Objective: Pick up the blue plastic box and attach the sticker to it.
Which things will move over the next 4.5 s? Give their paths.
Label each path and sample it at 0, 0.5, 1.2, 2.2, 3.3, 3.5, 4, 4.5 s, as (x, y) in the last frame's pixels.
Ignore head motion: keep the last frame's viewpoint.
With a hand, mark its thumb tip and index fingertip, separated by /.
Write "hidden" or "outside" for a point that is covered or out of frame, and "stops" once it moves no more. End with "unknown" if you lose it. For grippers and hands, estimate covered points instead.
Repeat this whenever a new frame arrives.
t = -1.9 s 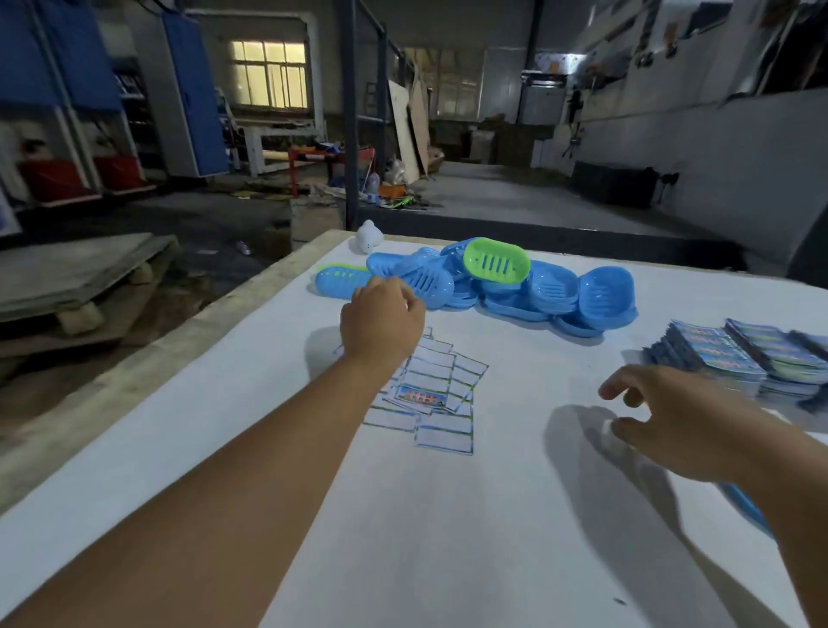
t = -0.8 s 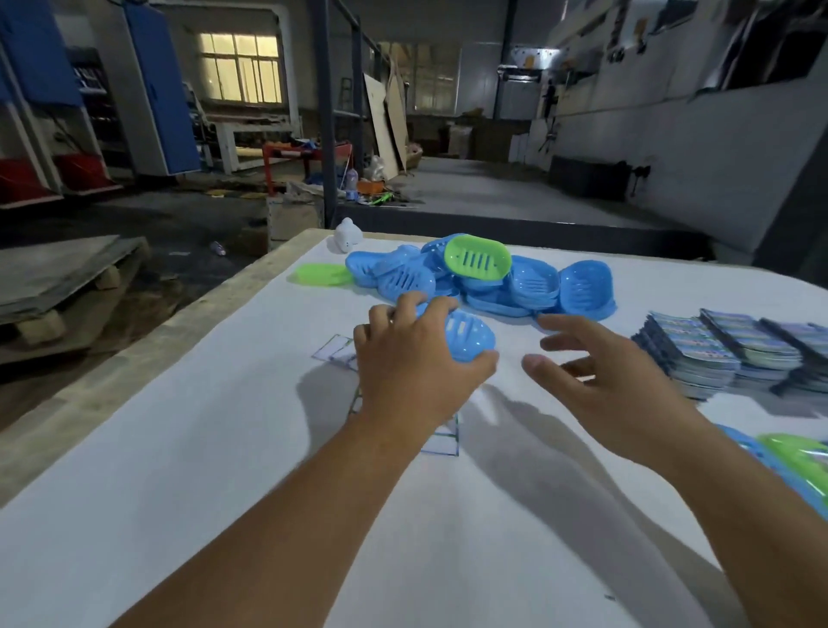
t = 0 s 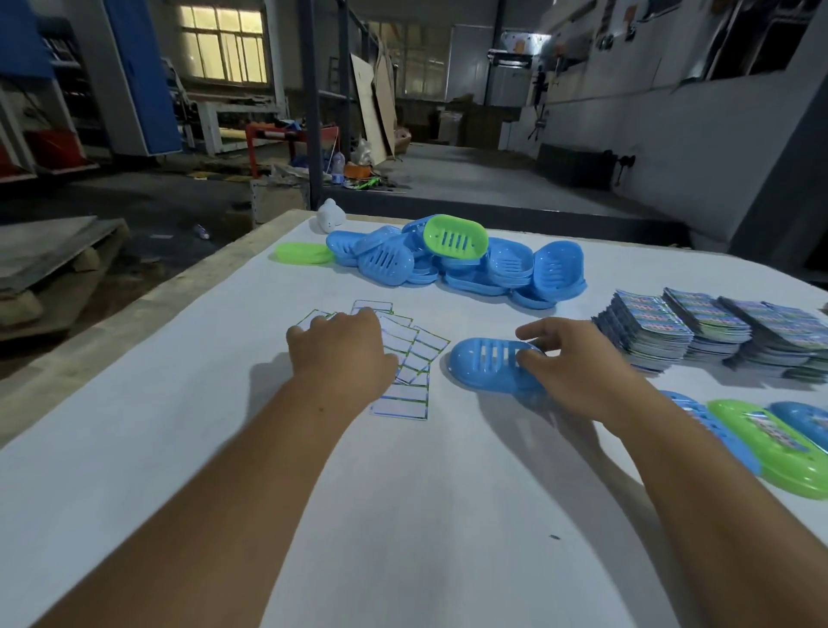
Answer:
white sticker backing strip: (392, 339) (400, 269) (478, 288) (466, 302) (451, 297) (464, 304) (462, 296) (493, 300)
left hand: (393, 347)/(368, 327) (398, 279)/(384, 292) (457, 320)/(464, 337) (447, 333)/(449, 345) (422, 310)/(432, 321) (448, 313)/(449, 315) (472, 319)/(460, 315) (457, 327)/(464, 318)
right hand: (522, 349)/(514, 333) (508, 323)/(510, 296) (497, 320)/(499, 301) (506, 336)/(513, 358) (490, 332)/(489, 354) (488, 327)/(482, 348) (490, 321)/(481, 339) (497, 318)/(487, 336)

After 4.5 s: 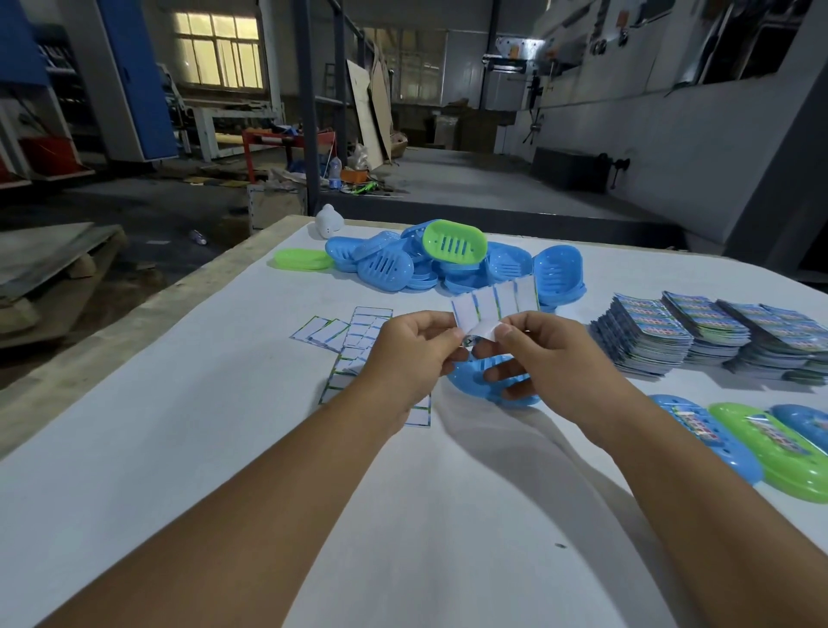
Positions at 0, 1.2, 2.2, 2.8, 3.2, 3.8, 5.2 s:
blue slotted plastic soap box: (493, 379) (493, 379) (493, 379) (493, 379) (493, 379) (513, 378) hidden
white sticker backing strip: (494, 307) (410, 349) hidden (370, 355) stops
small colorful sticker: (471, 342) hidden (478, 335) (509, 340) (509, 364) (517, 362) hidden
left hand: (458, 333)/(465, 325) (385, 329)/(369, 344) (471, 314)/(466, 327) (500, 324)/(488, 338) (491, 355)/(479, 369) (486, 337)/(473, 331) (576, 283)/(569, 272)
right hand: (498, 324)/(488, 342) (520, 342)/(525, 367) (485, 322)/(481, 339) (520, 326)/(526, 352) (517, 356)/(536, 380) (495, 365)/(489, 325) (575, 374)/(571, 355)

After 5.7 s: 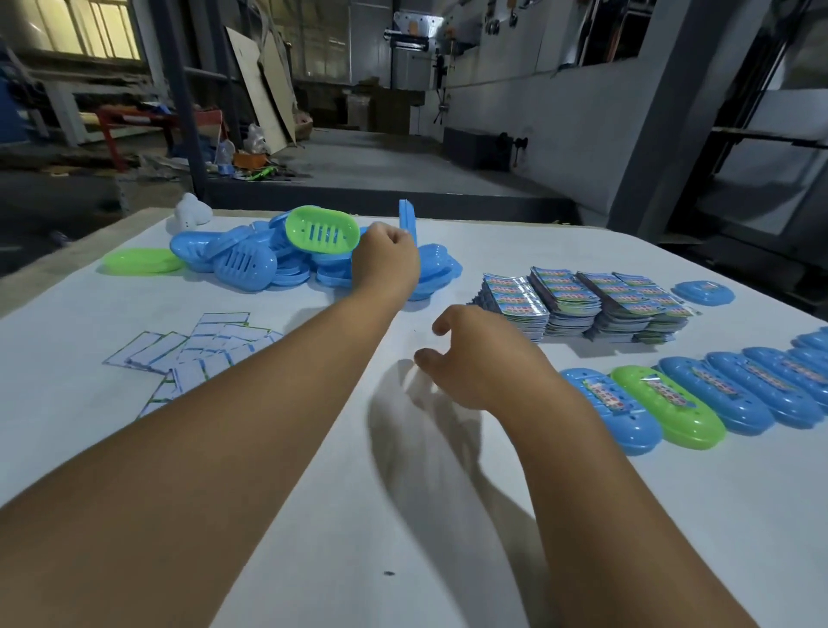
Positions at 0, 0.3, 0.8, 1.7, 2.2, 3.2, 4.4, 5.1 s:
blue slotted plastic soap box: (408, 225) (390, 287) (358, 385) (362, 395) stops
colorful sticker sheet: (515, 295) (515, 295) (515, 295) (515, 295) (500, 290) (359, 347) (352, 301) (308, 303)
small colorful sticker: hidden hidden hidden hidden hidden (363, 385) (358, 338) hidden
small colorful sticker: hidden hidden hidden hidden hidden (360, 360) (355, 314) hidden
left hand: (398, 231)/(404, 239) (335, 264)/(353, 287) (344, 378)/(351, 359) (346, 358)/(352, 358) (348, 357)/(351, 362) (330, 325)/(331, 331) (309, 296)/(312, 302) (320, 329)/(327, 343)
right hand: (419, 348)/(441, 328) (391, 326)/(417, 240) (335, 410)/(366, 359) (528, 305)/(520, 320) (521, 305)/(518, 283) (363, 302)/(378, 283) (354, 326)/(379, 299) (331, 311)/(346, 332)

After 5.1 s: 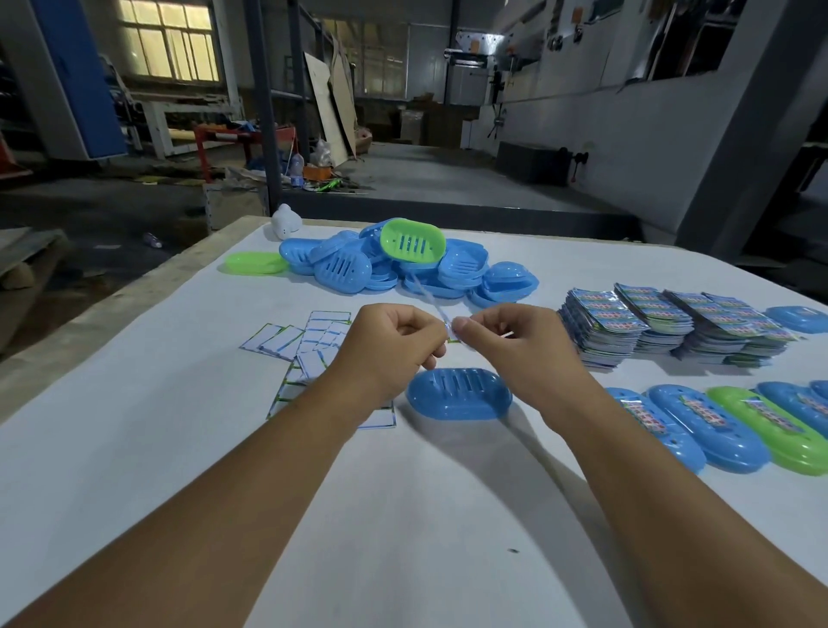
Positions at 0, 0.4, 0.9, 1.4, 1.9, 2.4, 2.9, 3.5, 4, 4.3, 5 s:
colorful sticker sheet: (435, 306) (441, 305) (439, 295) (434, 290) (413, 296) (361, 368) (341, 356) stops
small colorful sticker: hidden hidden hidden (466, 317) (507, 300) (478, 311) (460, 315) (456, 323) (459, 323) (465, 337) (462, 377)
small colorful sticker: hidden hidden (446, 313) (442, 301) (416, 305) (363, 374) hidden hidden hidden hidden hidden
left hand: (438, 330)/(446, 342) (448, 332)/(451, 342) (439, 316)/(445, 338) (426, 313)/(437, 336) (396, 307)/(393, 330) (358, 351)/(347, 347) (456, 313)/(463, 327) (441, 311)/(442, 327) (441, 313)/(440, 327) (450, 323)/(443, 344) (450, 373)/(434, 384)
right hand: (452, 314)/(461, 333) (458, 325)/(457, 347) (449, 327)/(444, 336) (479, 299)/(464, 318) (525, 287)/(512, 316) (497, 294)/(490, 308) (472, 305)/(471, 323) (477, 306)/(475, 327) (475, 301)/(476, 322) (476, 325)/(492, 349) (463, 374)/(492, 385)

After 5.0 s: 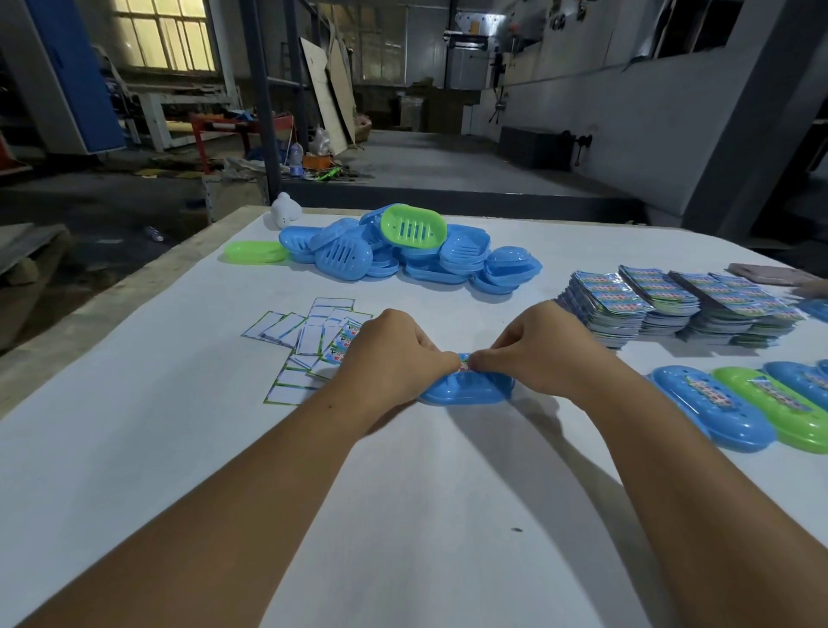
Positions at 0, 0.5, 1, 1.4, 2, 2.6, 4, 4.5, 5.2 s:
blue slotted plastic soap box: (466, 382) (462, 380) (608, 425) (665, 428) (665, 410) stops
blue slotted plastic soap box: (463, 251) (463, 251) (463, 251) (463, 251) (463, 251) (477, 242) (440, 342) (452, 362) (454, 369)
colorful sticker sheet: (343, 342) (343, 342) hidden hidden hidden hidden hidden (356, 344) (426, 333)
small colorful sticker: (464, 361) (469, 366) (612, 413) (631, 408) (660, 399) stops
left hand: (452, 358)/(436, 369) (436, 334)/(422, 332) (424, 332)/(419, 333) (418, 330)/(415, 332) (403, 319)/(403, 327) (485, 247)/(471, 247) (384, 299)/(386, 326) (371, 348)/(329, 325) (430, 320)/(424, 313)
right hand: (465, 358)/(495, 369) (449, 386)/(435, 340) (552, 413)/(595, 401) (609, 383)/(571, 370) (509, 363)/(503, 348) (504, 359)/(503, 353) (448, 364)/(452, 312) (460, 375)/(465, 336) (437, 320)/(446, 283)

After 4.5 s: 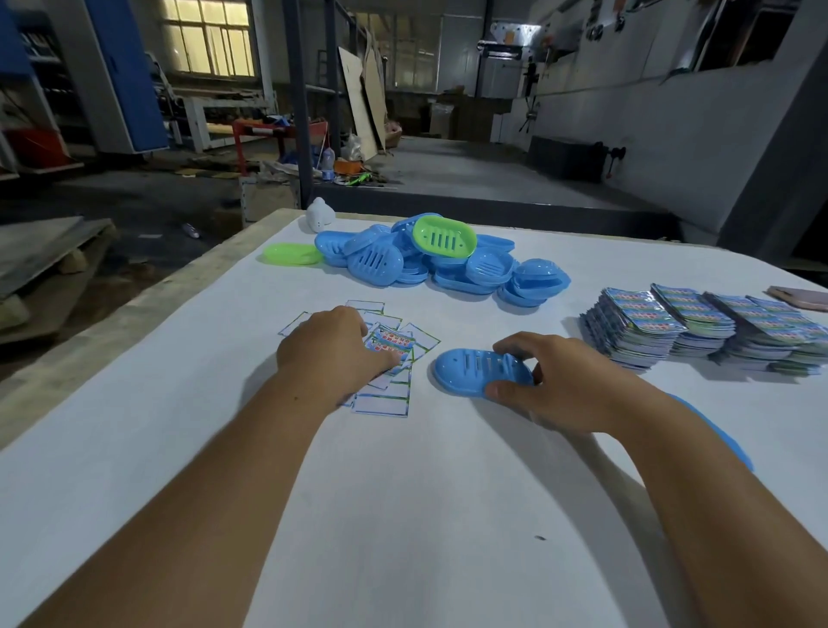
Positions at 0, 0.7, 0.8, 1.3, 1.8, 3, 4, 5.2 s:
colorful sticker sheet: (387, 348) (457, 343) (462, 339) (483, 335) (472, 331) hidden hidden (371, 347)
small colorful sticker: hidden (453, 357) (460, 351) (482, 346) (470, 341) (478, 341) (480, 336) (479, 359)
left hand: (401, 353)/(361, 328) (461, 329)/(455, 322) (453, 321)/(455, 323) (450, 339)/(461, 352) (459, 333)/(466, 344) (474, 335)/(468, 350) (467, 330)/(466, 345) (473, 348)/(445, 341)
right hand: (487, 384)/(492, 346) (468, 330)/(477, 295) (476, 328)/(483, 292) (488, 314)/(510, 282) (473, 329)/(470, 344) (498, 338)/(505, 359) (492, 327)/(497, 345) (478, 353)/(513, 347)

